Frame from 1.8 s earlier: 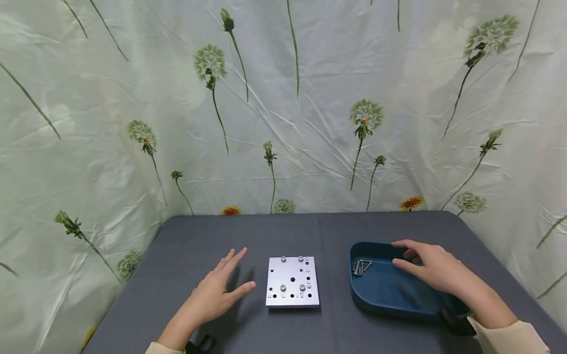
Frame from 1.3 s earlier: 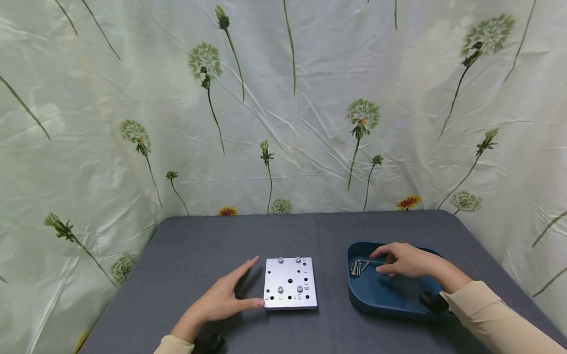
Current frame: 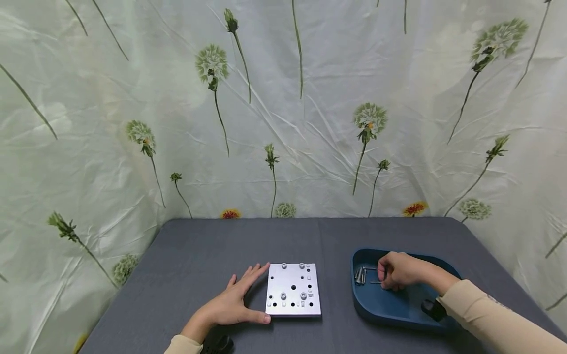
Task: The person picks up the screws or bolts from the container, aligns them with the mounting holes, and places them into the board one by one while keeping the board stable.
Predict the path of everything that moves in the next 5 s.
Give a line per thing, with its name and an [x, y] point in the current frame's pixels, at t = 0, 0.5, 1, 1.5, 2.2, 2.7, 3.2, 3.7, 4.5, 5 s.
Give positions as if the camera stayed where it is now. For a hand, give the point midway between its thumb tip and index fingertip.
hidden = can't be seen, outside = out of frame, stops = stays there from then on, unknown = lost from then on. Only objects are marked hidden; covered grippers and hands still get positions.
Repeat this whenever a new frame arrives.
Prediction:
thin silver screw: [376, 282] [381, 283] [383, 277] [382, 268] [376, 256] [364, 250] [353, 248] [339, 247] [324, 253] [314, 262]
right hand: [382, 285] [388, 288] [390, 280] [390, 270] [380, 257] [367, 251] [354, 247] [340, 246] [323, 249] [312, 257]

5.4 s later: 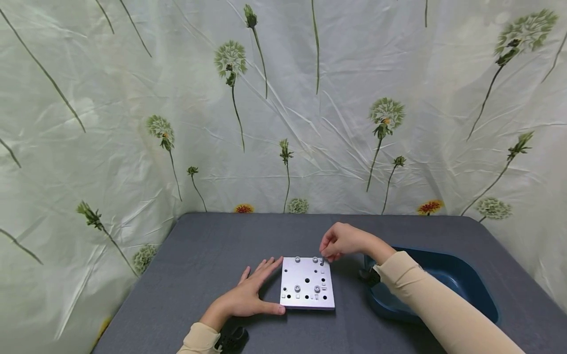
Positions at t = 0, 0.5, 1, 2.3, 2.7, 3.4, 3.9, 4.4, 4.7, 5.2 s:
thin silver screw: [378, 272] [378, 272] [378, 272] [378, 272] [378, 272] [378, 272] [378, 272] [378, 272] [378, 272] [384, 284]
right hand: [320, 256] [317, 257] [317, 257] [330, 252] [340, 251] [360, 252] [375, 257] [381, 267] [382, 268] [390, 276]

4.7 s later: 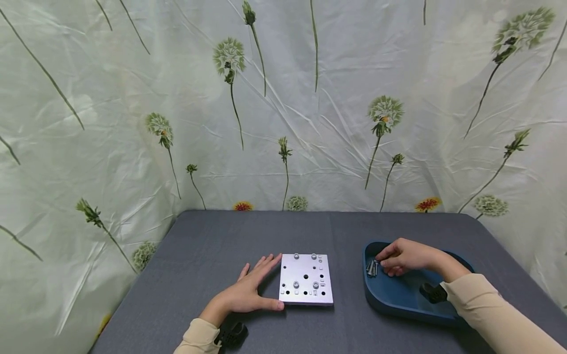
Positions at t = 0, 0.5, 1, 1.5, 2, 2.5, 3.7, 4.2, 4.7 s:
thin silver screw: hidden [384, 271] [389, 274] [393, 274] [398, 274] [403, 273] [399, 272] [388, 260] [366, 253]
thin silver screw: [377, 269] [382, 280] [394, 292] [394, 292] hidden hidden hidden hidden hidden
right hand: [380, 265] [388, 272] [394, 272] [392, 274] [399, 280] [409, 277] [406, 271] [392, 258] [368, 250]

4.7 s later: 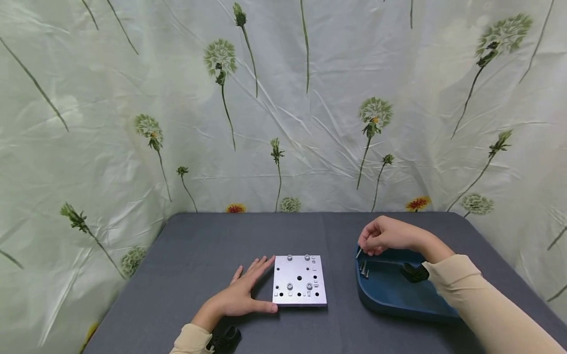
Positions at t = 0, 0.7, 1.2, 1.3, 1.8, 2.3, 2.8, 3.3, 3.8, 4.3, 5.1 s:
thin silver screw: [359, 253] [327, 254] [312, 262] [311, 263] [308, 264] stops
right hand: [361, 250] [327, 251] [311, 257] [309, 258] [306, 260] [304, 262] [303, 264] [304, 263] [308, 263] [324, 264] [381, 289]

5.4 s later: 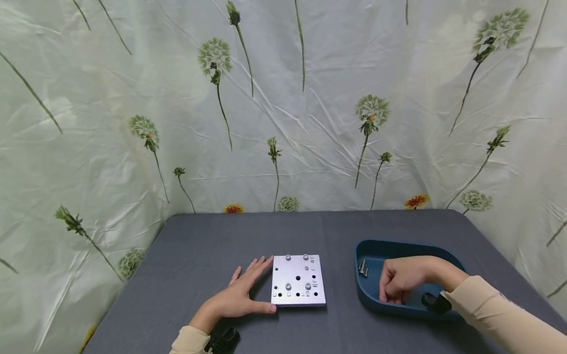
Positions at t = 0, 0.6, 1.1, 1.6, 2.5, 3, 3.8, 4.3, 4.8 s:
right hand: [386, 303] [384, 305] [382, 295] [386, 278] [391, 271] [395, 277] [398, 281] stops

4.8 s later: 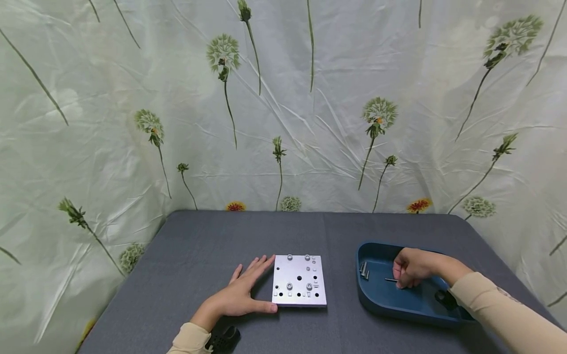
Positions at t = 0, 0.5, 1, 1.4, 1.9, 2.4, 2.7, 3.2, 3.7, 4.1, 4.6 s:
thin silver screw: [391, 280] [390, 280] [391, 280] [393, 279] [398, 274] [396, 271] [396, 269] [388, 261] [379, 255] [368, 251] [356, 248]
right hand: [399, 285] [399, 286] [400, 285] [401, 283] [404, 279] [402, 273] [400, 270] [392, 261] [383, 255] [373, 251] [360, 247]

